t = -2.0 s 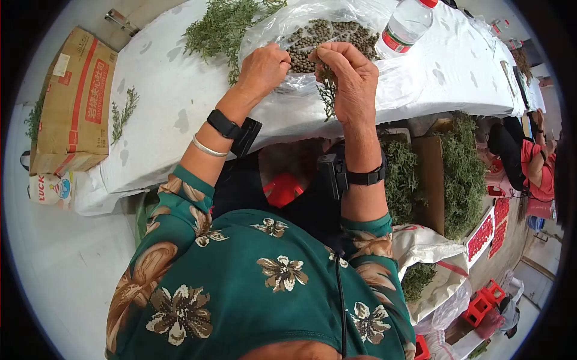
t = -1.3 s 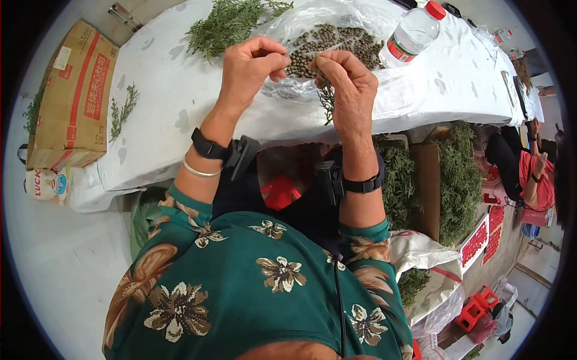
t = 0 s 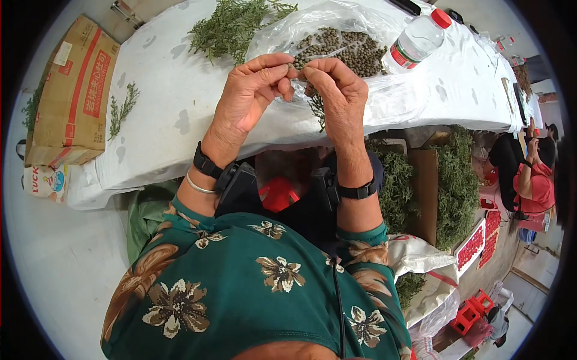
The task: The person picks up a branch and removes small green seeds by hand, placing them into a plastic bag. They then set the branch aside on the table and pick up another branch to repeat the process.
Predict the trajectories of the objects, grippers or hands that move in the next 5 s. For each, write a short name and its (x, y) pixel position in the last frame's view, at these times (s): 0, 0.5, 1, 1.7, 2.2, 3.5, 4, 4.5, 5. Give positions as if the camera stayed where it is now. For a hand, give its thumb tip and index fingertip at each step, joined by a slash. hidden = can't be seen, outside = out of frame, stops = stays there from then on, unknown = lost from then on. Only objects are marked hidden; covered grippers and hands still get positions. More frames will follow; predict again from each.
small green cypress sprig: (316, 105) (310, 96) (293, 70) stops

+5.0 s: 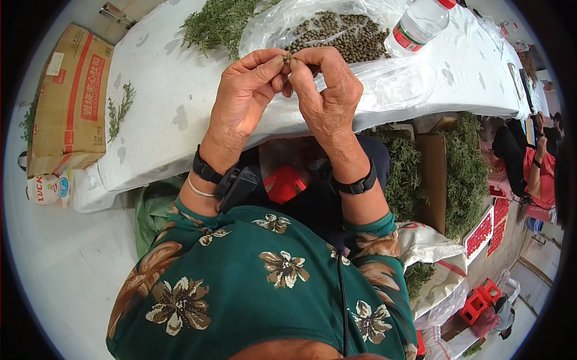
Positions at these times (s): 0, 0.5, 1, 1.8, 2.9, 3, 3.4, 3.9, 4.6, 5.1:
small green cypress sprig: (288, 58) (288, 59) (288, 60) (290, 67) (283, 77) (285, 99) (105, 109) (114, 115) stops
pile of green cypress branches: (219, 22) (219, 22) (219, 22) (219, 22) (219, 22) (219, 22) (219, 22) (219, 22) (219, 22) (216, 45)
left hand: (272, 58)/(286, 53) (273, 59)/(283, 53) (275, 59)/(282, 52) (271, 59)/(280, 53) (263, 64)/(270, 58) (238, 65)/(247, 58) (80, 124)/(84, 117) (97, 116)/(99, 108) (213, 3)/outside (211, 49)/(201, 28)
right hand: (300, 62)/(300, 61) (299, 61)/(300, 61) (299, 64)/(302, 64) (295, 64)/(293, 59) (279, 70)/(281, 66) (267, 71)/(267, 61) (261, 50)/(262, 33) (294, 50)/(296, 42) (315, 69)/(314, 61) (300, 76)/(301, 69)

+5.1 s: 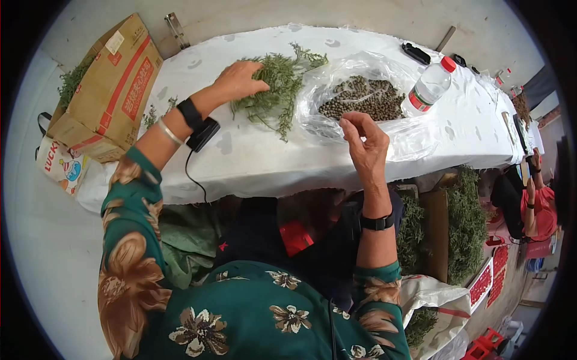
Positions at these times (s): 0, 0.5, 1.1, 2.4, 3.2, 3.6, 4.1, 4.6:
small green cypress sprig: hidden hidden hidden (302, 117) (334, 134) (313, 143) (316, 155) (338, 153)
left hand: (269, 89)/(261, 68) (247, 60)/(241, 55) (236, 59)/(235, 49) (294, 124)/(302, 111) (320, 102)/(317, 97) (330, 105)/(330, 110) (338, 123)/(338, 125) (340, 126)/(340, 127)
right hand: (346, 122)/(346, 118) (330, 117)/(331, 113) (350, 123)/(351, 120) (295, 103)/(291, 105) (331, 119)/(328, 115) (349, 112)/(342, 108) (341, 113)/(335, 106) (358, 111)/(353, 109)

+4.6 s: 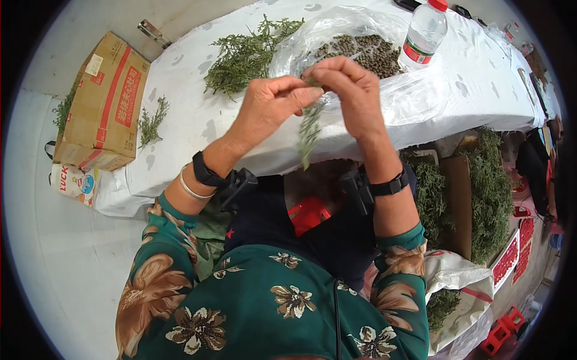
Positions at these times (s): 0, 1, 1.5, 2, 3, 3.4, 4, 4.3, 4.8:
small green cypress sprig: (310, 124) (371, 119) (350, 112) (338, 116) (336, 122) (333, 128) stops
left hand: (307, 92)/(310, 94) (310, 73)/(311, 67) (309, 60)/(318, 57) (299, 70)/(310, 63) (304, 82)/(311, 70) (304, 83)/(310, 72) (310, 84)/(316, 72) (311, 85)/(317, 73) (311, 86)/(318, 78)
right hand: (325, 71)/(319, 70) (384, 72)/(376, 71) (355, 72)/(350, 72) (338, 75)/(335, 76) (333, 83)/(328, 84) (331, 86)/(326, 86) (332, 87)/(330, 89) stops

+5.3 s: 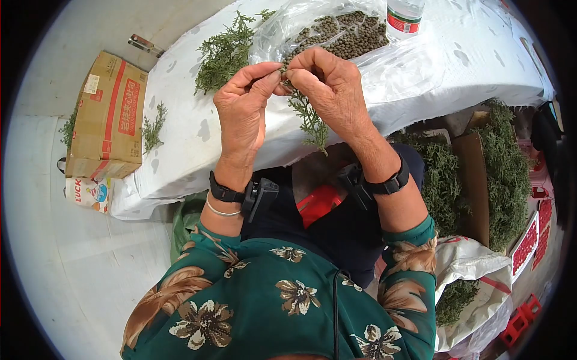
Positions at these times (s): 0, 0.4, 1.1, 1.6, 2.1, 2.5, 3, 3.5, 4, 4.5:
small green cypress sprig: (308, 115) (308, 116) (308, 120) (307, 123) (302, 119) (303, 118) (305, 124) (291, 108) (293, 112) (300, 113)
left hand: (272, 73)/(276, 64) (274, 74)/(278, 66) (277, 78)/(281, 70) (276, 79)/(280, 70) (269, 79)/(273, 69) (273, 78)/(277, 69) (274, 83)/(279, 75) (260, 79)/(264, 69) (265, 80)/(266, 70) (269, 82)/(270, 73)
right hand: (295, 71)/(294, 74) (296, 73)/(295, 76) (297, 75)/(295, 79) (292, 77)/(291, 77) (288, 78)/(285, 74) (292, 77)/(288, 78) (290, 81)/(289, 84) (281, 81)/(279, 76) (281, 82)/(279, 82) (288, 80)/(286, 83)

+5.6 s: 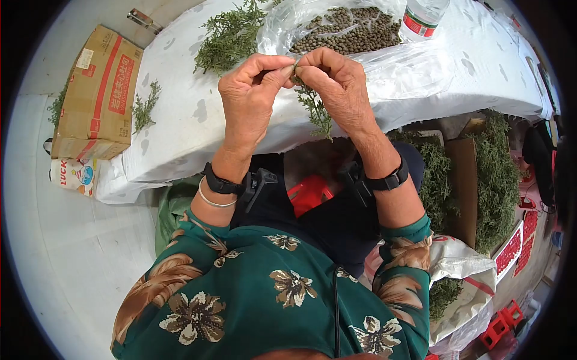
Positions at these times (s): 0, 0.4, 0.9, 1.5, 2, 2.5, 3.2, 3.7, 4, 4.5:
small green cypress sprig: (314, 105) (314, 106) (315, 106) (313, 107) (318, 109) (320, 111) (270, 92) (141, 113) stops
left hand: (288, 69)/(290, 60) (276, 63)/(282, 55) (284, 69)/(290, 60) (280, 68)/(284, 61) (283, 73)/(288, 65) (282, 74)/(287, 69) (230, 110)/(232, 96) (118, 117)/(111, 114) (156, 92)/(153, 85) (250, 73)/(244, 67)
right hand: (304, 69)/(300, 72) (308, 66)/(301, 68) (308, 66)/(302, 69) (304, 68)/(297, 69) (306, 70)/(299, 72) (304, 72)/(299, 74) (231, 61)/(227, 57) (244, 60)/(242, 52) (281, 41)/(278, 36) (288, 30)/(285, 24)

